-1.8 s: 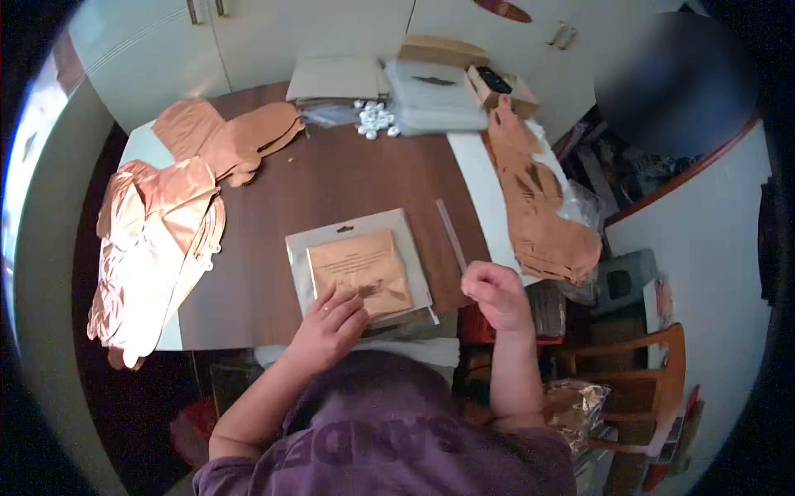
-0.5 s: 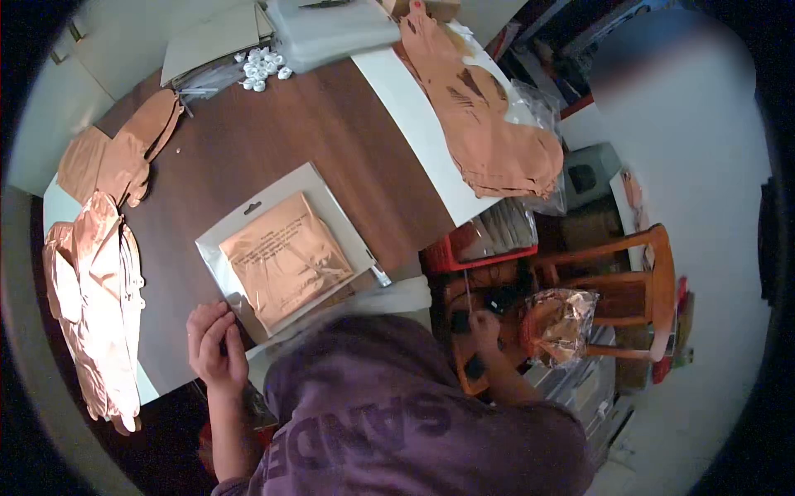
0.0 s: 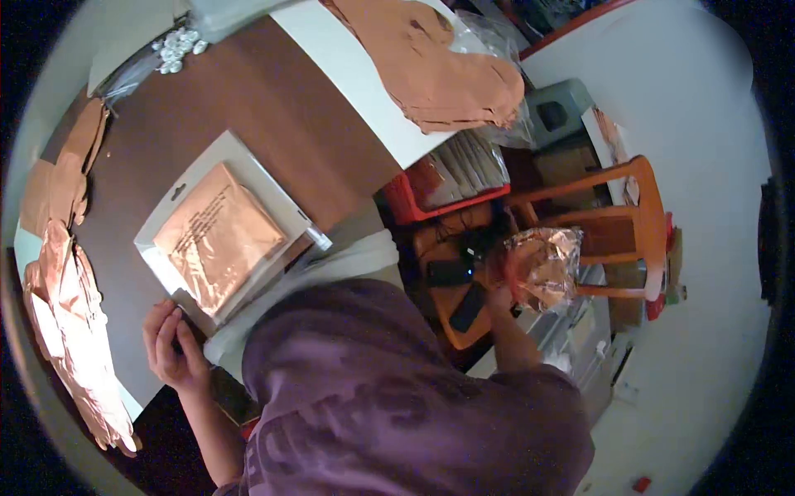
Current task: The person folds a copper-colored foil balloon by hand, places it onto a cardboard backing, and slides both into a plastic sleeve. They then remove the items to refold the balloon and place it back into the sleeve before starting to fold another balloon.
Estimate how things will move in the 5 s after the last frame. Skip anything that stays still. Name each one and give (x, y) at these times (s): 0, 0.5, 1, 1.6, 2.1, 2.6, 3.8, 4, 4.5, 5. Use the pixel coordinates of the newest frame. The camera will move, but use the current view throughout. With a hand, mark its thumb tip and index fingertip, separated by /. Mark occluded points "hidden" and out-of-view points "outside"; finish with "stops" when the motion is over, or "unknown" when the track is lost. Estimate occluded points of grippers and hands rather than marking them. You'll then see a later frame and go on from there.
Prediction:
clear plastic straw: hidden hidden hidden (135, 116) (311, 253) (291, 278) hidden hidden hidden hidden
left hand: (177, 320)/(175, 312) (177, 320)/(175, 311) (181, 327)/(169, 318) (194, 305)/(175, 286) (250, 287)/(237, 269) (245, 287)/(237, 277) (271, 291)/(270, 254) (268, 298)/(269, 261) (270, 300)/(269, 262) (257, 313)/(249, 282)
right hand: (483, 287)/(491, 292) (502, 267)/(509, 271) (183, 166)/(193, 159) (149, 120)/(158, 108) (344, 255)/(345, 249) (334, 285)/(337, 285) (316, 248)/(301, 234) (324, 249)/(317, 237) (321, 265)/(319, 258) (283, 280)/(290, 264)

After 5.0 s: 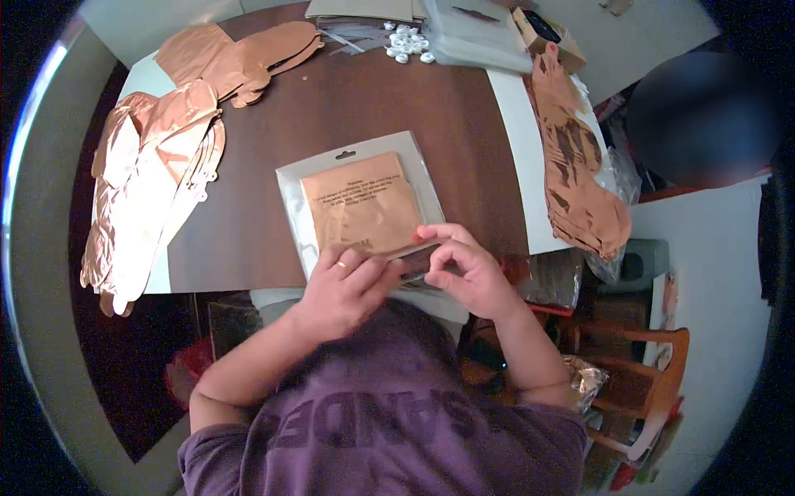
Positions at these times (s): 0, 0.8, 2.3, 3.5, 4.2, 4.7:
plastic sleeve with folded balloon and card: (360, 207) (356, 206) (362, 201) (372, 264) (522, 337) hidden
left hand: (381, 293)/(399, 266) (203, 321)/(217, 322) (287, 339)/(279, 314) (333, 307)/(351, 276) (286, 332)/(293, 324) (228, 309)/(231, 298)
right hand: (423, 281)/(436, 273) (424, 272)/(437, 267) (436, 288)/(429, 239) (491, 258)/(503, 245) (561, 333)/(564, 330) (513, 284)/(519, 283)

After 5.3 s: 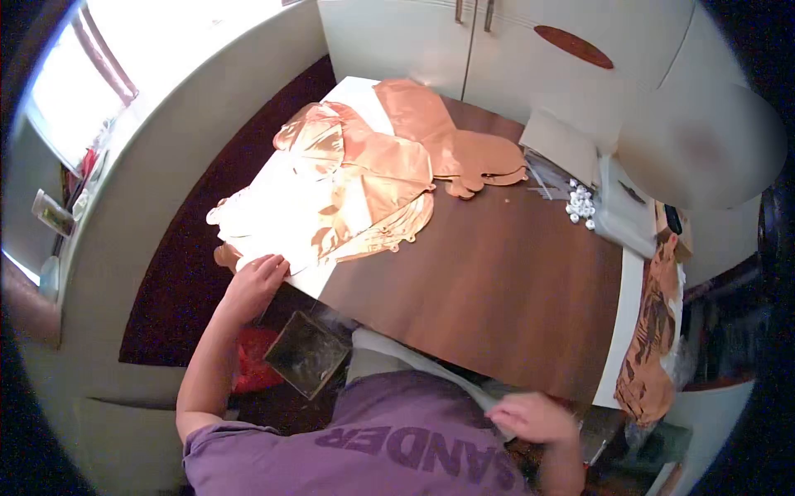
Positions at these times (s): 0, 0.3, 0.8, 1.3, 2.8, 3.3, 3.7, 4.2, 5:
copper foil letter A balloon: (325, 198) (320, 199) (319, 186) (377, 140) (547, 314) (576, 305) (576, 305) (576, 305) (469, 295)
copper foil balloon with red valve: (651, 341) (651, 341) (651, 341) (651, 341) (651, 341) (645, 319) (701, 317) hidden (519, 293)
left hand: (276, 281)/(284, 266) (275, 273)/(274, 268) (307, 249)/(307, 217) (313, 240)/(297, 250) (495, 288)/(510, 254) (570, 296)/(585, 279) (642, 336)/(653, 309) (646, 331)/(659, 300) (462, 295)/(475, 266)
right hand: (492, 421)/(492, 417) (363, 270)/(362, 263) (312, 227)/(321, 228) (464, 93)/(460, 100) (633, 337)/(633, 324) (658, 302)/(657, 306) (689, 332)/(689, 329) (716, 409)/(718, 403) (526, 253)/(533, 241)

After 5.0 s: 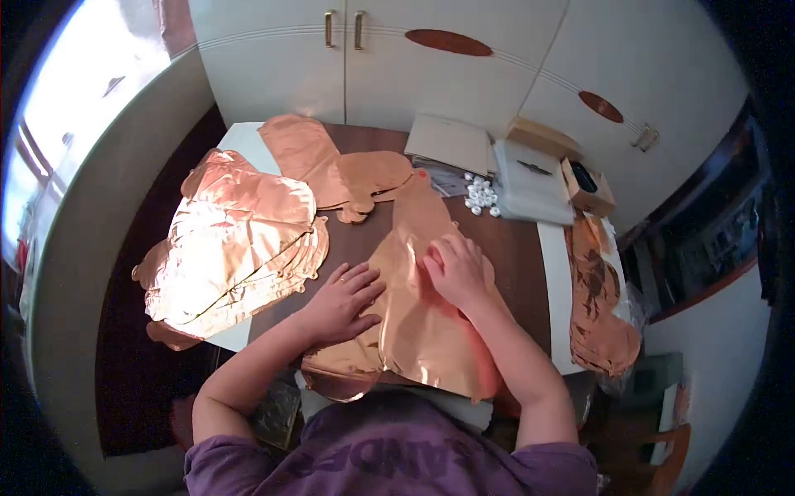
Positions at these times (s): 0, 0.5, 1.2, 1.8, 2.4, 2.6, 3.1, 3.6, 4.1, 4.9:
copper foil balloon with red valve: (435, 298) (444, 297) (494, 280) stops
copper foil shaped balloon: (333, 167) (336, 168) (339, 172) (345, 174) (340, 155) (284, 86) (429, 130) (464, 359) (461, 315) (449, 321)
left hand: (375, 317)/(381, 286) (361, 215)/(363, 208) (350, 177)/(347, 181) (347, 185)/(345, 180) (328, 134)/(322, 135) (258, 65)/(256, 72) (382, 186)/(385, 170) (398, 363)/(402, 329) (395, 359)/(404, 323) (401, 311)/(400, 297)
right hand: (430, 259)/(434, 246) (425, 233)/(426, 225) (373, 214)/(365, 193) (367, 185)/(374, 189) (358, 196)/(376, 169) (359, 199)/(385, 180) (434, 188)/(463, 125) (498, 349)/(501, 338) (492, 358)/(490, 345) (486, 351)/(487, 334)

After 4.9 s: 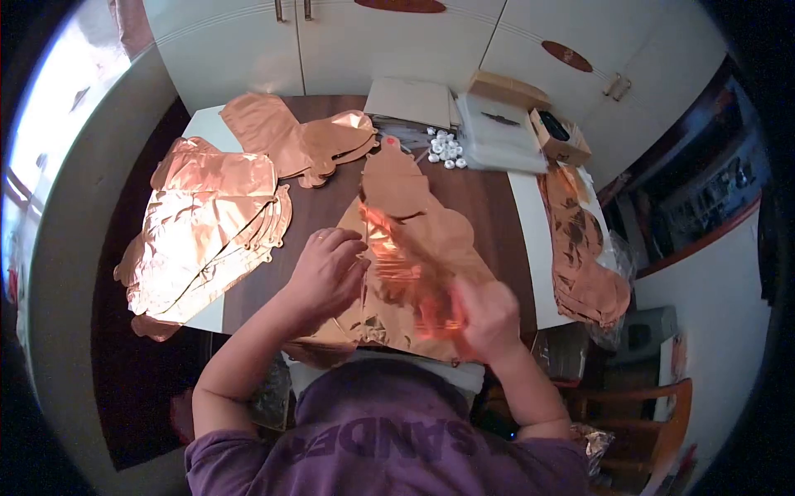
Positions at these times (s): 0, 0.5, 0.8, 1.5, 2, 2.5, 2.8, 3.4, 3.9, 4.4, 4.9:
copper foil shaped balloon: (416, 273) (436, 278) (439, 274) (434, 265) (432, 266) (429, 268) (428, 273) (428, 280) (439, 285) (439, 283) (425, 267)
left hand: (364, 267)/(362, 252) (395, 237)/(400, 226) (398, 214)/(401, 200) (406, 195)/(406, 177) (403, 243)/(406, 212) (392, 226)/(397, 195) (394, 222)/(398, 193) (396, 250)/(403, 218) (396, 302)/(407, 264) (418, 302)/(430, 270) (428, 309)/(445, 282)
right hand: (459, 303)/(457, 284) (446, 349)/(440, 334) (448, 347)/(441, 330) (452, 348)/(446, 332) (450, 358)/(442, 343) (456, 347)/(451, 331) (442, 345)/(440, 329) (471, 353)/(455, 364) (488, 341)/(478, 341) (488, 335)/(482, 335) (475, 342)/(482, 337)

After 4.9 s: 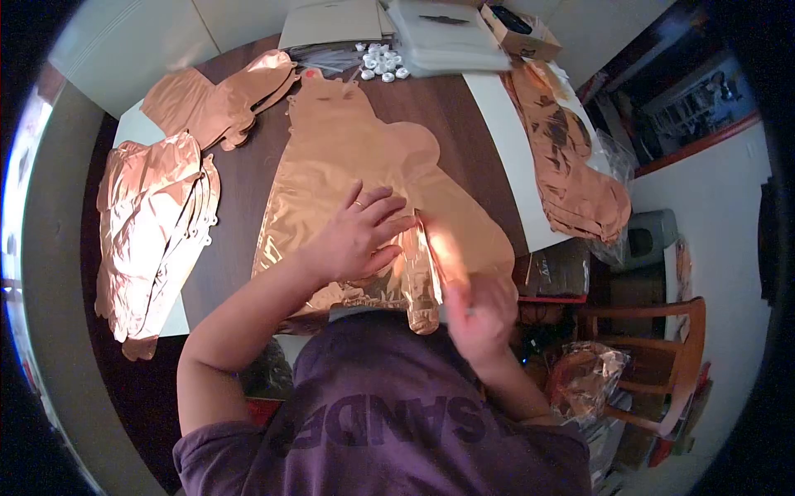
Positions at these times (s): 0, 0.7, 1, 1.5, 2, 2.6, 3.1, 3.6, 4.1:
copper foil balloon with red valve: (419, 143) (419, 143) (419, 143) (419, 143) (419, 143) (419, 143) (411, 139) (377, 144) (379, 153)
copper foil shaped balloon: (373, 205) (365, 203) (364, 203) (364, 207) (364, 201) (356, 201) (356, 190) stops
left hand: (390, 252)/(403, 216) (393, 253)/(405, 213) (385, 249)/(406, 208) (399, 240)/(418, 212) (405, 263)/(417, 215) (404, 265)/(420, 211) (374, 245)/(369, 195) stops
right hand: (450, 287)/(458, 280) (420, 266)/(416, 220) (414, 266)/(414, 216) (412, 272)/(419, 218) (437, 297)/(428, 276) (444, 168)/(445, 151) (422, 139)/(439, 133) (402, 137)/(399, 127) (387, 157)/(381, 128)

